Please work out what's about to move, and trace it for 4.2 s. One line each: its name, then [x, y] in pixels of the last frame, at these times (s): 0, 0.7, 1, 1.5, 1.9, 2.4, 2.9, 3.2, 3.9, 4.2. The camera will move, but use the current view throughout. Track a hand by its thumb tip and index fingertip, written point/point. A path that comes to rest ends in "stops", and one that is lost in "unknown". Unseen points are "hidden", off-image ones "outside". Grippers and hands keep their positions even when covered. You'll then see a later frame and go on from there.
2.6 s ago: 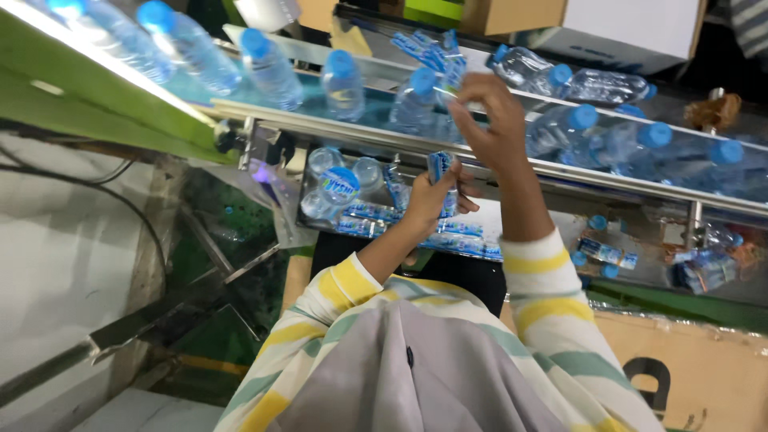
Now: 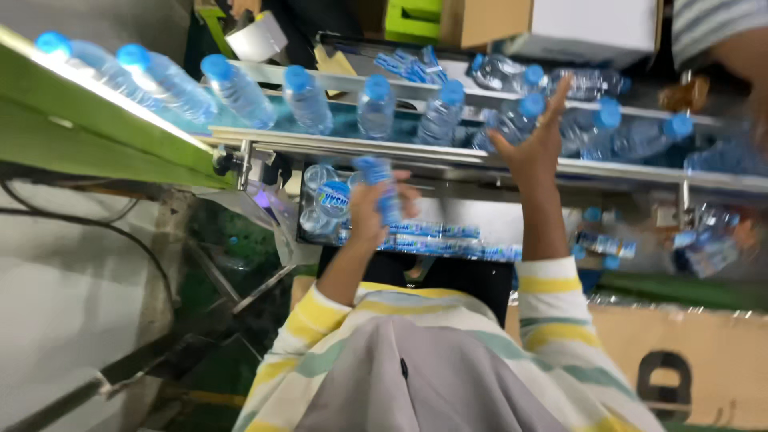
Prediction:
bundle of blue bottle labels: [379, 190] [410, 205] [399, 198] [409, 197] [356, 181] [368, 189] [366, 179] [373, 196] [390, 201] [375, 200]
blue label sleeve: hidden hidden hidden [437, 195] [441, 106] hidden hidden hidden hidden hidden
left hand: [387, 185]/[402, 180] [417, 185]/[432, 202] [413, 198]/[421, 186] [426, 188]/[433, 197] [362, 166]/[378, 178] [387, 183]/[387, 180] [377, 168]/[378, 180] [374, 175]/[394, 194] [406, 195]/[401, 194] [394, 188]/[392, 202]
right hand: [489, 129]/[571, 76] [475, 132]/[480, 140] [465, 119]/[492, 87] [449, 189]/[455, 192] [426, 97]/[436, 81] [443, 132]/[510, 95] [385, 178]/[385, 170] [438, 114]/[444, 113] [445, 152]/[500, 124] [395, 191]/[402, 190]

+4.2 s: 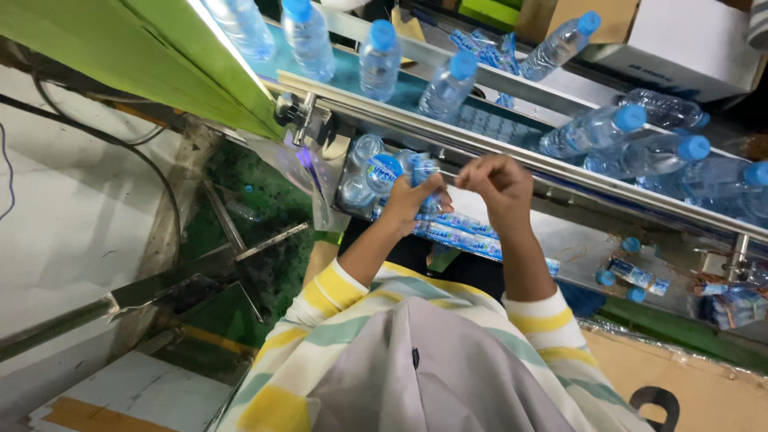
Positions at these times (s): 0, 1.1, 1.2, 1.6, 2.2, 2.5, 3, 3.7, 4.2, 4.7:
bundle of blue bottle labels: [425, 182] [411, 184] [425, 187] [422, 189] [421, 199] [425, 197] [442, 196] [442, 194] [438, 201] [445, 202]
blue label sleeve: hidden hidden hidden hidden [473, 67] [507, 100] hidden hidden hidden hidden
blue label sleeve: hidden hidden hidden hidden hidden hidden hidden hidden [518, 136] [574, 118]
left hand: [448, 175]/[441, 188] [424, 183]/[438, 175] [437, 178]/[446, 169] [439, 180]/[431, 191] [432, 178]/[450, 196] [436, 185]/[455, 197] [452, 190]/[470, 184] [468, 185]/[449, 202] [451, 179]/[463, 201] [458, 192]/[468, 209]
right hand: [454, 179]/[462, 179] [467, 101]/[515, 54] [473, 108]/[534, 58] [448, 189]/[467, 171] [465, 77]/[472, 79] [489, 79]/[496, 81] [514, 112]/[577, 69] [467, 193]/[476, 187] [528, 139]/[535, 134] [557, 113]/[578, 97]

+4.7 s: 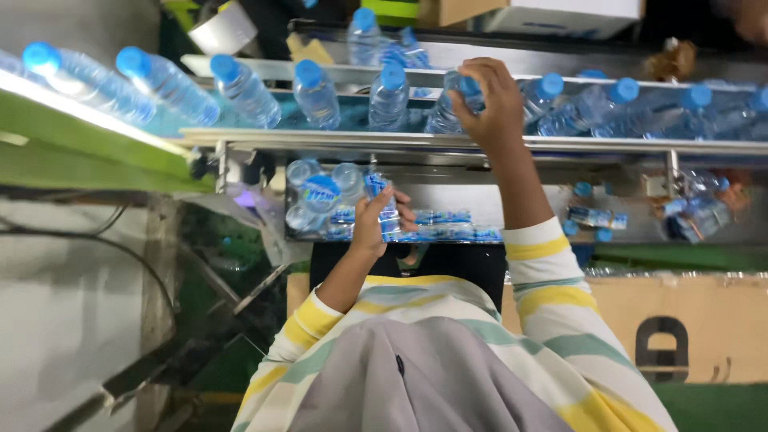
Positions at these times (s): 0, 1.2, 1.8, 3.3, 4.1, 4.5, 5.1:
bundle of blue bottle labels: [383, 202] [394, 190] [409, 201] [444, 176] [444, 190] [438, 191] [443, 200]
blue label sleeve: hidden [434, 185] [503, 92] hidden hidden hidden hidden
left hand: [391, 189]/[407, 202] [421, 175]/[417, 197] [420, 197]/[433, 202] [481, 184]/[471, 182] [462, 185]/[465, 169] [464, 186]/[459, 194] [455, 179]/[468, 196]
right hand: [451, 89]/[463, 70] [442, 180]/[448, 174] [479, 95]/[505, 64] [496, 181]/[502, 177] [556, 104]/[639, 63] [497, 178]/[523, 167] [562, 94]/[568, 101]

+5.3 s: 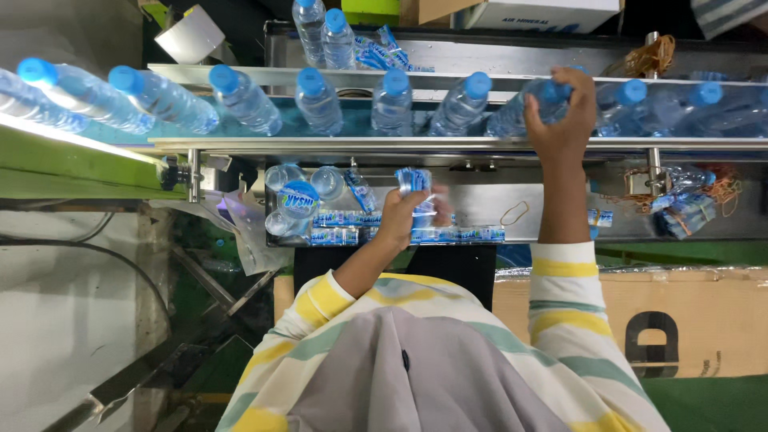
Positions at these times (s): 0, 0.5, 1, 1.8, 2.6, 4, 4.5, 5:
bundle of blue bottle labels: [418, 197] [422, 191] [433, 188] [436, 187] [433, 196] [420, 193] [426, 198] [433, 192]
blue label sleeve: hidden hidden hidden hidden hidden [537, 87] [571, 93] hidden
left hand: [429, 192]/[444, 192] [442, 179]/[445, 189] [448, 169]/[461, 186] [452, 184]/[462, 173] [446, 173]/[462, 196] [429, 167]/[449, 189] [438, 194]/[454, 196] [455, 185]/[452, 190]
right hand: [536, 93]/[556, 81] [550, 111]/[631, 87] [501, 157]/[511, 161] [542, 105]/[635, 75] [520, 87]/[527, 84] [528, 100]/[530, 103] [544, 92]/[597, 56] [489, 182]/[496, 170]

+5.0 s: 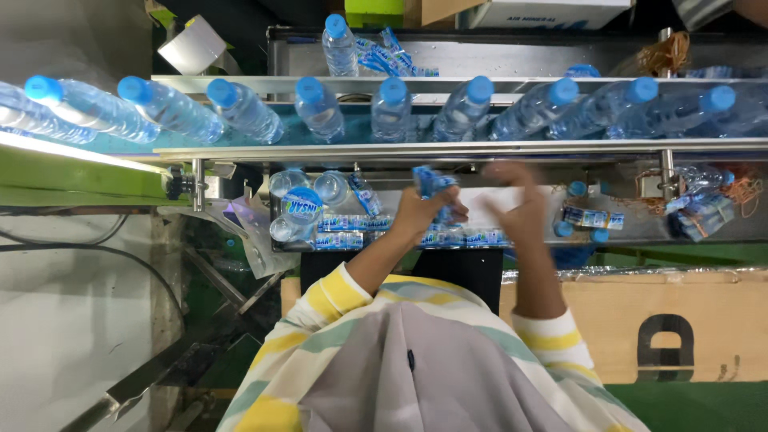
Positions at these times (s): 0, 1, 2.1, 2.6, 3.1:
bundle of blue bottle labels: [437, 194] [433, 189] [427, 189] [407, 193] [411, 193]
blue label sleeve: hidden hidden hidden [464, 82] [506, 97]
left hand: [459, 188]/[456, 192] [457, 185]/[455, 185] [444, 178]/[452, 181] [415, 170]/[436, 192] [424, 179]/[440, 196]
right hand: [493, 185]/[501, 173] [520, 144]/[589, 121] [499, 138]/[572, 112] [472, 102]/[476, 106] [488, 99]/[500, 85]

